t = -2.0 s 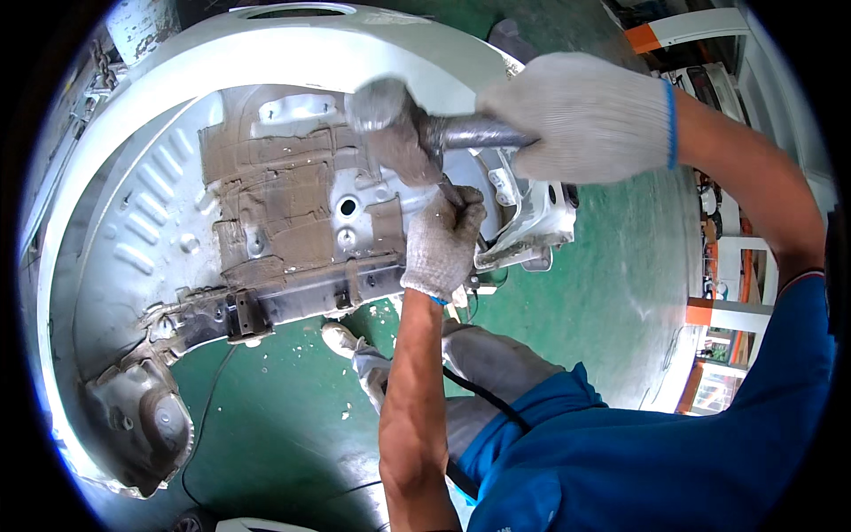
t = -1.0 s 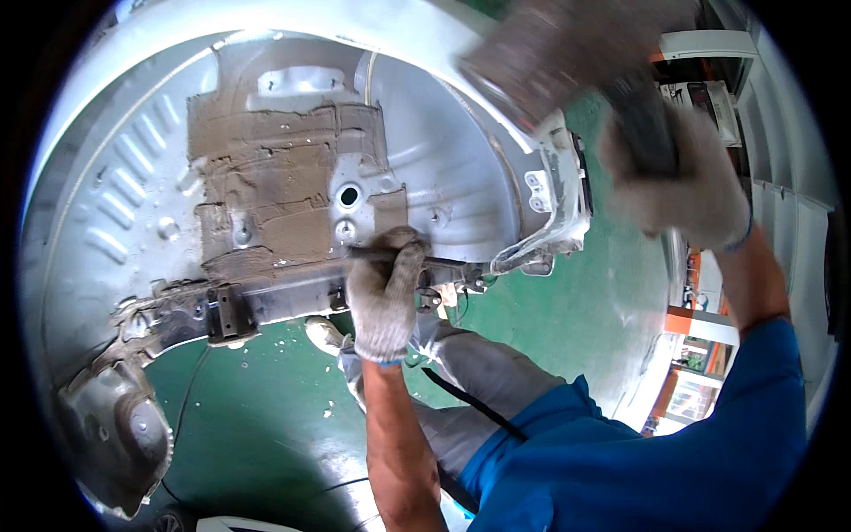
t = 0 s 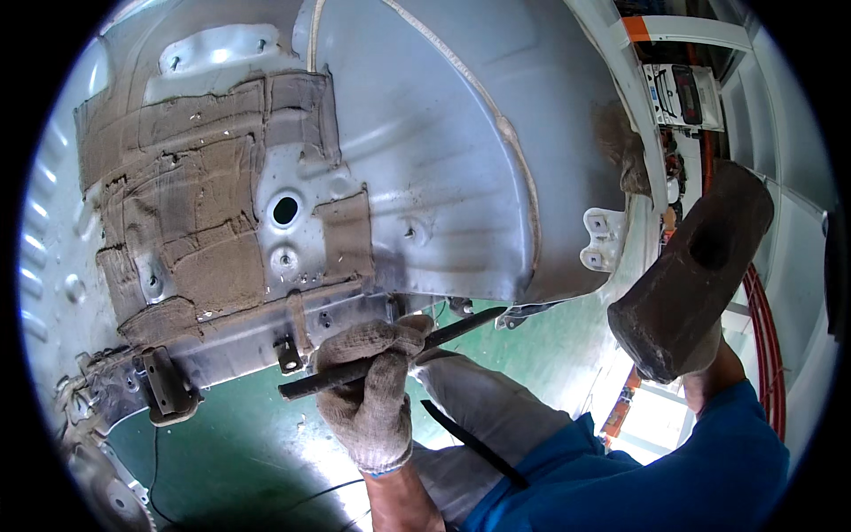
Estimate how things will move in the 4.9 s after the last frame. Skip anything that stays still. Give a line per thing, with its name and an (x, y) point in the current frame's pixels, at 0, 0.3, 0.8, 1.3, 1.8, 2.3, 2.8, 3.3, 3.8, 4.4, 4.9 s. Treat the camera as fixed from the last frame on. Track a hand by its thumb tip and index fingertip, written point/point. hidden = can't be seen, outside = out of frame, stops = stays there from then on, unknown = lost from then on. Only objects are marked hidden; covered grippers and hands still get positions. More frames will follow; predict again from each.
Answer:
short-handled steel sledge hammer: (691, 273) (661, 329) (498, 395) (471, 410) (458, 390) (419, 362) (415, 368) (410, 374) hidden hidden hidden
long dark steel chisel: (392, 354) (346, 373) (422, 322) (432, 325) (465, 322) (454, 308) (444, 296) (435, 283) (470, 301) (510, 261) (537, 248)
yellow corded electric drill: hidden (397, 432) (397, 432) (397, 432) (397, 432) (397, 432) (404, 406) (417, 404) (429, 402) (545, 398) (536, 382)
left hand: (392, 358)/(375, 331) (321, 375)/(311, 329) (459, 330)/(450, 289) (440, 308)/(436, 294) (474, 310)/(459, 274) (504, 247)/(492, 250) (490, 264)/(487, 223) (495, 259)/(475, 239) (557, 278)/(512, 269) (576, 251)/(548, 228) (578, 269)/(561, 240)
right hand: (639, 324)/(636, 281) (620, 349)/(614, 328) (472, 423)/(480, 426) (419, 441)/(424, 441) (397, 414)/(398, 413) (318, 352)/(316, 347) (396, 407)/(396, 409) (393, 404)/(391, 404) (408, 414)/(405, 407) (508, 417)/(517, 383) (501, 421)/(525, 384)

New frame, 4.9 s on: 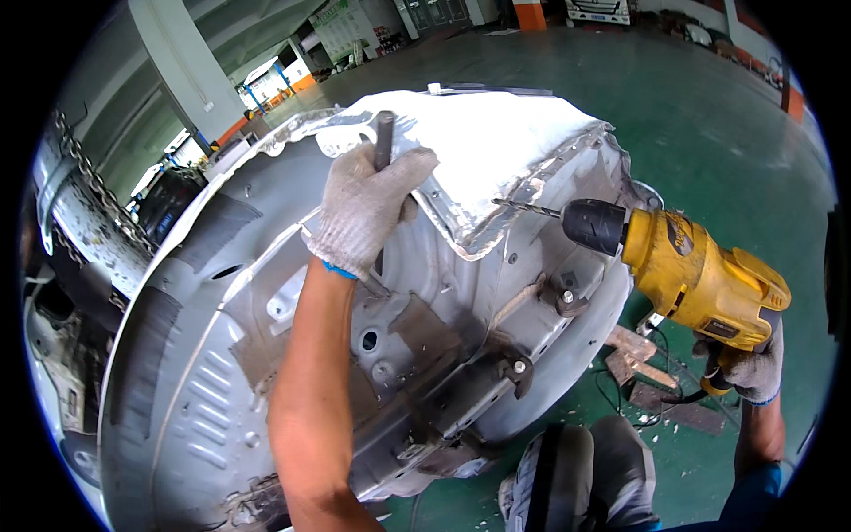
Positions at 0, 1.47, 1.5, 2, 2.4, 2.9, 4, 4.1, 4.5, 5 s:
long dark steel chisel: (379, 193) (407, 170) (402, 168) (373, 193) (377, 197) (368, 214) (391, 195) (380, 204) stops
yellow corded electric drill: (685, 270) (681, 290) (669, 289) (698, 265) (734, 243) (742, 219) (824, 232) hidden (829, 227) (794, 220)
left hand: (429, 156)/(421, 167) (436, 159)/(431, 185) (435, 161)/(431, 186) (419, 167)/(413, 176) (419, 166)/(412, 176) (410, 165)/(401, 189) (436, 142)/(425, 160) (425, 151)/(415, 167) (420, 147)/(408, 162) (422, 152)/(406, 159)
right hand: (722, 372)/(721, 297) (717, 402)/(737, 290) (713, 402)/(733, 288) (702, 390)/(700, 311) (698, 384)/(693, 305) (701, 345)/(691, 265) (746, 344)/(742, 265) (728, 347)/(722, 271) (713, 362)/(712, 293) (729, 336)/(724, 267)

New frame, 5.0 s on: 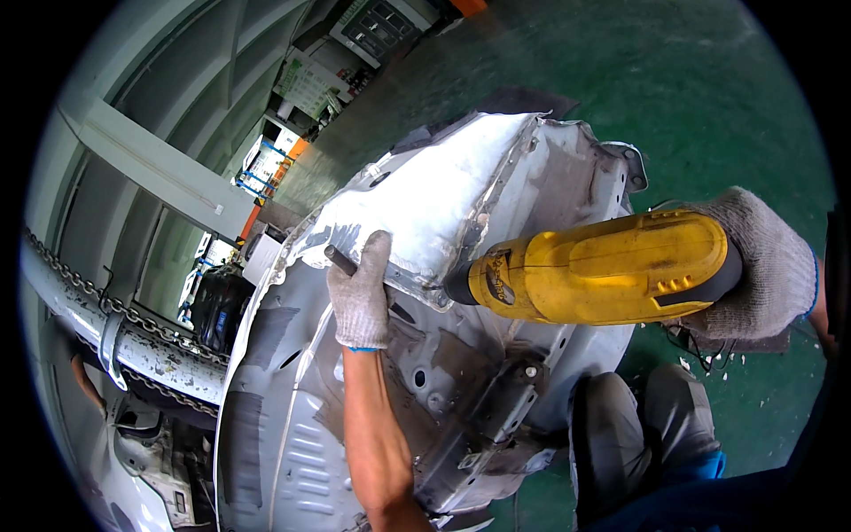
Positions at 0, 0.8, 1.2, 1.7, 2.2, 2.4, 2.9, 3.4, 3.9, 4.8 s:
yellow corded electric drill: (596, 270) (594, 278) (595, 278) (593, 281) (594, 283) (596, 280) (591, 284) (590, 301) (589, 306) (752, 262)
right hand: (693, 307)/(662, 241) (690, 290)/(657, 239) (696, 307)/(654, 234) (689, 318)/(651, 242) (686, 331)/(655, 252) (685, 338)/(656, 254) (673, 351)/(653, 264) (651, 372)/(642, 278) (673, 370)/(660, 295) (791, 333)/(780, 288)

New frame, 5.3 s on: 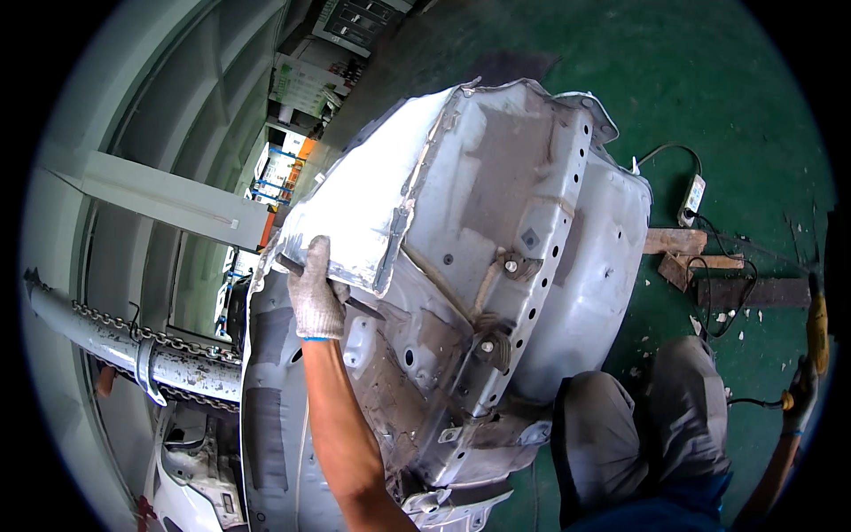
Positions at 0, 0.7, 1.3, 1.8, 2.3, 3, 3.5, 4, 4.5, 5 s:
long dark steel chisel: (330, 287) (333, 278) (330, 278) (330, 278) (332, 277) (329, 278) (331, 278) (331, 280) (325, 249) hidden
yellow corded electric drill: (816, 332) (573, 234) (573, 258) (572, 286) (567, 294) (562, 254) (552, 233) (502, 247) (753, 208) hidden
left hand: (320, 236)/(319, 238) (328, 232)/(336, 227) (329, 232)/(335, 233) (329, 235)/(337, 231) (334, 236)/(342, 233) (332, 234)/(338, 237) (331, 234)/(339, 235) (334, 232)/(343, 238) (336, 228)/(338, 225) unknown
right hand: (813, 374)/(810, 357) (588, 337)/(578, 238) (602, 361)/(596, 267) (600, 382)/(587, 278) (595, 358)/(536, 279) (571, 360)/(557, 283) (588, 332)/(568, 271) (528, 320)/(504, 264) (814, 291)/(807, 246) (805, 414)/(802, 414)

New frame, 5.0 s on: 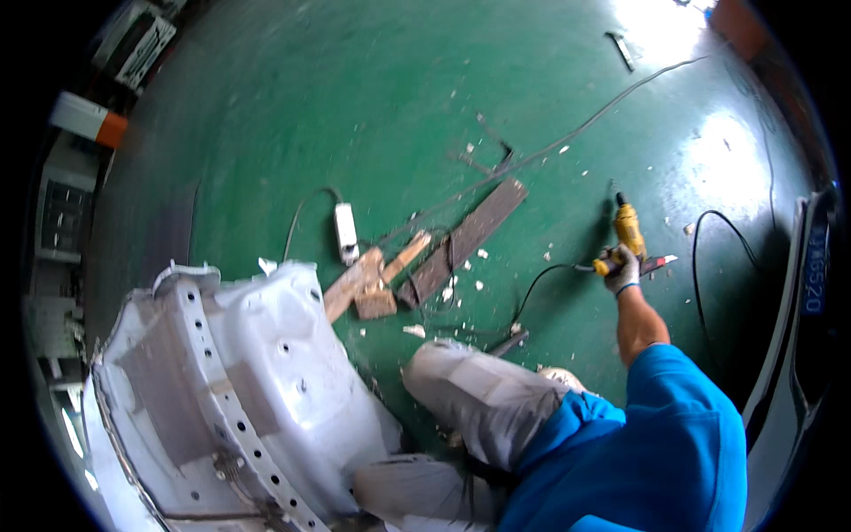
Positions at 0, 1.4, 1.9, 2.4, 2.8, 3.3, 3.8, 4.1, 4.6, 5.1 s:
short-handled steel sledge hammer: (507, 344) (456, 344) (319, 321) (280, 288) (258, 287) (269, 281) (264, 283) (261, 298) (118, 482) hidden
yellow corded electric drill: (628, 233) hidden outside hidden hidden hidden hidden hidden hidden hidden
right hand: (620, 242)/(618, 244) (505, 392)/(507, 361) (339, 393)/(327, 352) (284, 330)/(264, 288) (259, 324)/(240, 287) (267, 318)/(250, 276) (267, 322)/(247, 278) (261, 336)/(242, 292) unknown

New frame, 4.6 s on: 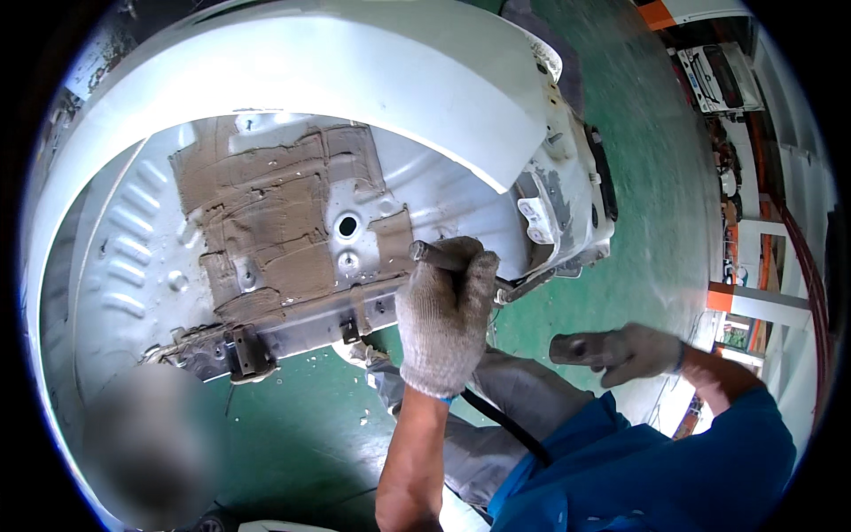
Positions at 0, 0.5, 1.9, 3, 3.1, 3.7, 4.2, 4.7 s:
short-handled steel sledge hammer: (585, 350) (473, 179) (644, 140) (736, 28) hidden (667, 77) (647, 173) (634, 187)
long dark steel chisel: (455, 265) (487, 263) (444, 293) (490, 251) (486, 248) (392, 313) (422, 325) (439, 343)
left hand: (488, 259)/(480, 251) (503, 251)/(491, 246) (468, 286)/(465, 269) (513, 257)/(500, 251) (513, 258)/(500, 251) (403, 306)/(401, 289) (422, 326)/(417, 313) (429, 356)/(423, 343)
right hand: (601, 379)/(594, 356) (608, 248)/(575, 161) (639, 247)/(628, 179) (598, 189)/(546, 110) (603, 200)/(552, 117) (652, 226)/(647, 155) (629, 270)/(623, 236) (619, 284)/(616, 241)

